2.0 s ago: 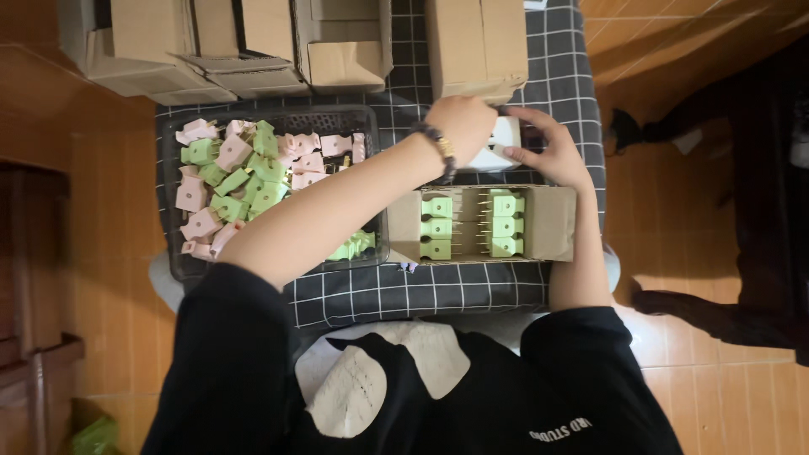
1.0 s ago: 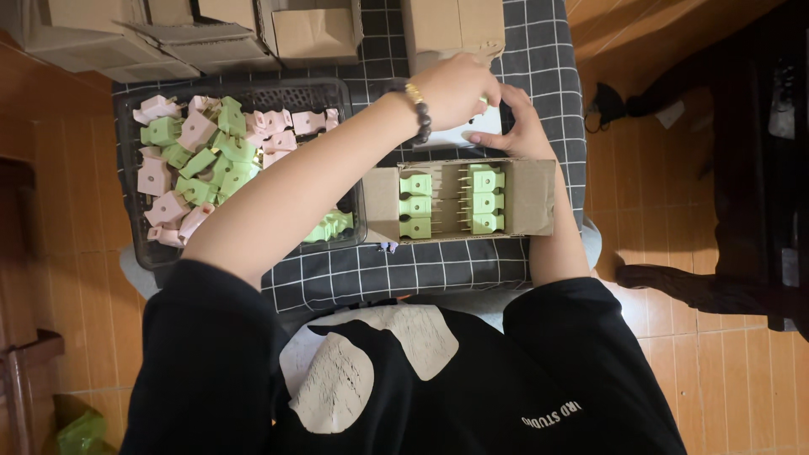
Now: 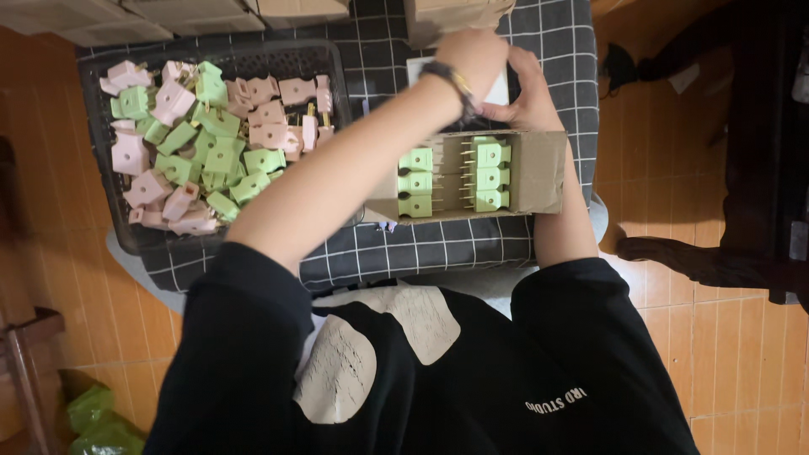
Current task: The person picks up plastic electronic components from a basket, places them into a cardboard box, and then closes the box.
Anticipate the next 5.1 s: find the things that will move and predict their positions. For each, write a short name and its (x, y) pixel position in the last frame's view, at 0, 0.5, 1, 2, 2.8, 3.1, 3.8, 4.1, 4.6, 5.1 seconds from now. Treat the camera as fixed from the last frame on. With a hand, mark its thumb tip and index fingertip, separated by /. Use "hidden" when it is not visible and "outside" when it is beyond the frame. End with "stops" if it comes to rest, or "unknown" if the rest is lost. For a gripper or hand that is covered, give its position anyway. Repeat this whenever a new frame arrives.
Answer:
green plastic plug: (456, 140) (438, 179) hidden hidden hidden hidden hidden hidden hidden hidden
green plastic plug: hidden hidden hidden hidden hidden hidden (259, 150) (310, 221) (327, 153) (337, 160)
left hand: (495, 83)/(483, 77) (443, 192)/(443, 175) (421, 167)/(427, 153) (424, 192)/(423, 193) (265, 126)/(281, 117) (270, 170)/(270, 157) (267, 176)/(270, 132) (287, 236)/(262, 213) (284, 191)/(269, 129) (309, 145)/(274, 108)
right hand: (471, 114)/(492, 48) (469, 112)/(484, 56) (468, 110)/(483, 55) (468, 111)/(481, 55) (473, 113)/(482, 53) (473, 100)/(482, 47) (612, 139)/(640, 88) (369, 241)/(367, 141) (346, 207)/(355, 129) (362, 205)/(365, 143)

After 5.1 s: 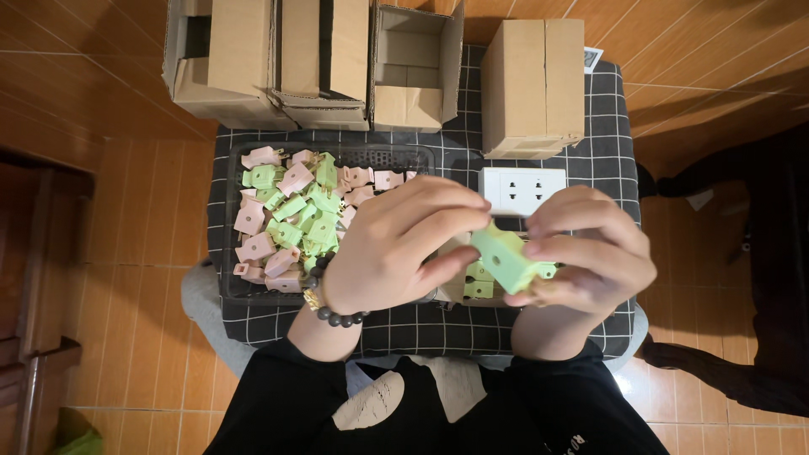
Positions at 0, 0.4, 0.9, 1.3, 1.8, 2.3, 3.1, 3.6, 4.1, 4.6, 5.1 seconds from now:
green plastic plug: (504, 258) (500, 266) (510, 280) (492, 252) (486, 268) (491, 255) (499, 250) (496, 261) (491, 259) (481, 263) (482, 274)
left hand: (482, 244)/(482, 221) (496, 288)/(502, 236) (502, 296)/(507, 256) (487, 266)/(496, 235) (486, 307)/(465, 244) (484, 258)/(492, 239) (462, 245)/(482, 247) (481, 271)/(488, 242) (480, 272)/(483, 246) (480, 276)/(481, 237) (476, 304)/(480, 253)
right hand: (510, 292)/(523, 248) (510, 293)/(528, 232) (501, 259)/(493, 223) (512, 268)/(526, 232) (511, 298)/(509, 254) (490, 291)/(503, 275) (511, 255)/(530, 256) (516, 250)/(513, 215) (506, 287)/(514, 241) (493, 287)/(509, 236) (493, 276)/(496, 238)

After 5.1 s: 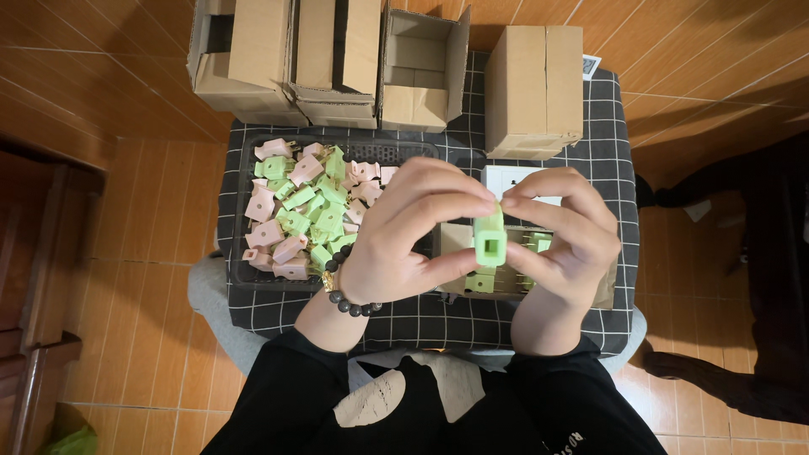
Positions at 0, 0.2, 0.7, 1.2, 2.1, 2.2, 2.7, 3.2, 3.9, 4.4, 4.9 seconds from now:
green plastic plug: (489, 235) (488, 230) (492, 227) (498, 225) (544, 173) (528, 178) (530, 169) (533, 161) hidden hidden (605, 208)
left hand: (484, 255)/(489, 208) (482, 246)/(486, 205) (491, 245)/(476, 184) (502, 255)/(500, 197) (545, 194)/(534, 175) (527, 195)/(507, 181) (536, 176)/(526, 181) (534, 181)/(535, 151) (564, 178)/(557, 181) (556, 165)/(548, 176) (588, 216)/(626, 200)
right hand: (499, 242)/(502, 207) (503, 243)/(512, 201) (509, 243)/(514, 208) (497, 248)/(497, 216) (602, 170)/(600, 153) (583, 173)/(585, 157) (566, 169)/(558, 158) (564, 165)/(558, 155) (561, 174)/(560, 159) (560, 167)/(556, 165) (565, 168)/(560, 159)

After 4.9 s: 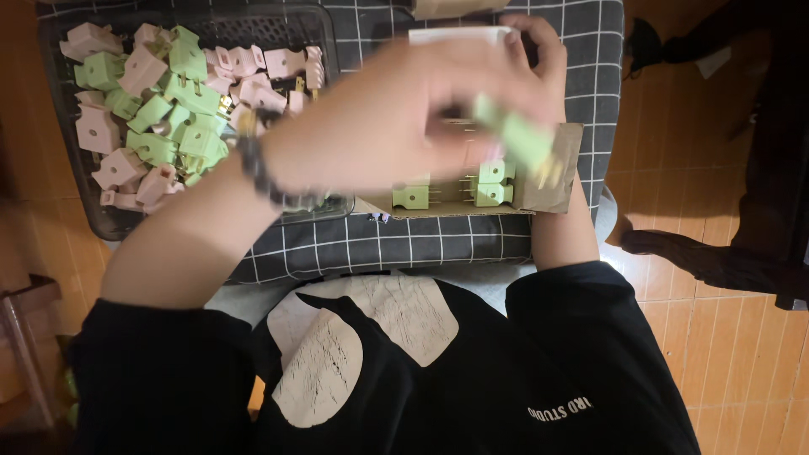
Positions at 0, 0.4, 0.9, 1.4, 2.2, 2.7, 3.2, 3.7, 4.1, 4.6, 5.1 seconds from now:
left hand: (498, 146)/(548, 121) (477, 171)/(460, 164) (458, 155)/(454, 164) (456, 153)/(454, 161) (457, 163)/(447, 165) (452, 155)/(455, 154) (454, 154)/(456, 154) (459, 155)/(455, 151) (458, 150)/(448, 157) (444, 153)/(448, 158) (448, 152)/(450, 151)
right hand: (511, 48)/(505, 33) (510, 35)/(499, 29) (508, 32)/(502, 32) (508, 33)/(506, 40) (509, 34)/(503, 31) (511, 36)/(510, 32) (510, 39)/(510, 46) (514, 42)/(529, 61) (513, 51)/(538, 69) (510, 51)/(532, 68) (523, 138)/(538, 150)

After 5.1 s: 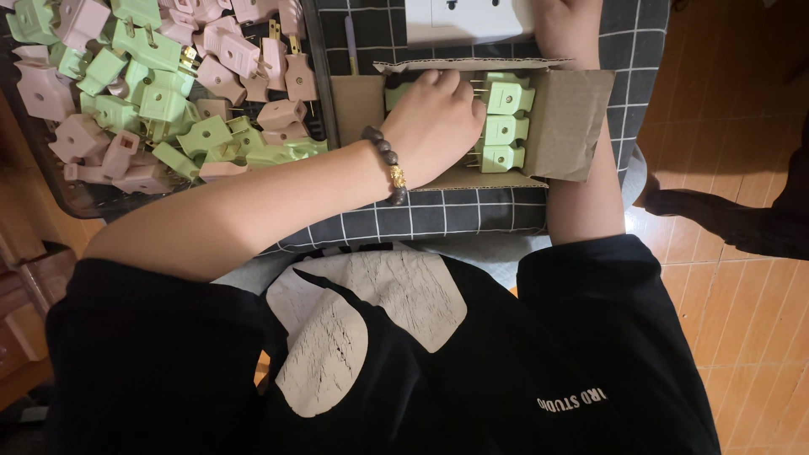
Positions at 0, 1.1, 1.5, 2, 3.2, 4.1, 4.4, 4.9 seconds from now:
cardboard box of green plugs: (468, 124) (468, 124) (468, 124) (468, 124) (487, 162) (501, 170) (498, 162) (482, 169)
left hand: (453, 117)/(455, 116) (454, 132)/(437, 130) (489, 160)/(474, 154) (417, 142)/(427, 116) (375, 154)/(386, 105) (441, 273)/(458, 172) (425, 179)/(429, 128) (422, 177)/(423, 109)
right hand: (541, 97)/(559, 112) (545, 133)/(548, 135) outside outside (578, 173)/(579, 174) (570, 188)/(608, 163) (572, 188)/(596, 168) (535, 209)/(558, 180)

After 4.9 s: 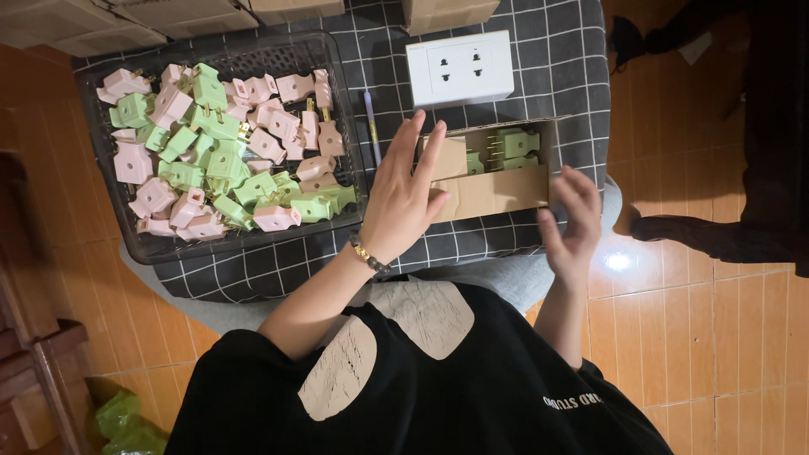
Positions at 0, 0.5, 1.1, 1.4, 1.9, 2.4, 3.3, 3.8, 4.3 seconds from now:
cardboard box of green plugs: (490, 171) (491, 172) (498, 176) (489, 182) (490, 189) (488, 174) (497, 180) (529, 193) (572, 229)
left hand: (439, 191)/(440, 128) (443, 192)/(445, 129) (461, 223)/(447, 221) (443, 247)/(471, 174) (438, 225)/(469, 173) (450, 219)/(454, 164) (449, 200)/(458, 152) unknown
right hand: (537, 209)/(552, 181) (518, 208)/(545, 180) (587, 203)/(588, 188) (559, 202)/(540, 193) (520, 288)/(518, 195) (531, 196)/(548, 163) (538, 153)/(548, 156) (581, 181)/(567, 186) (621, 220)/(609, 220)

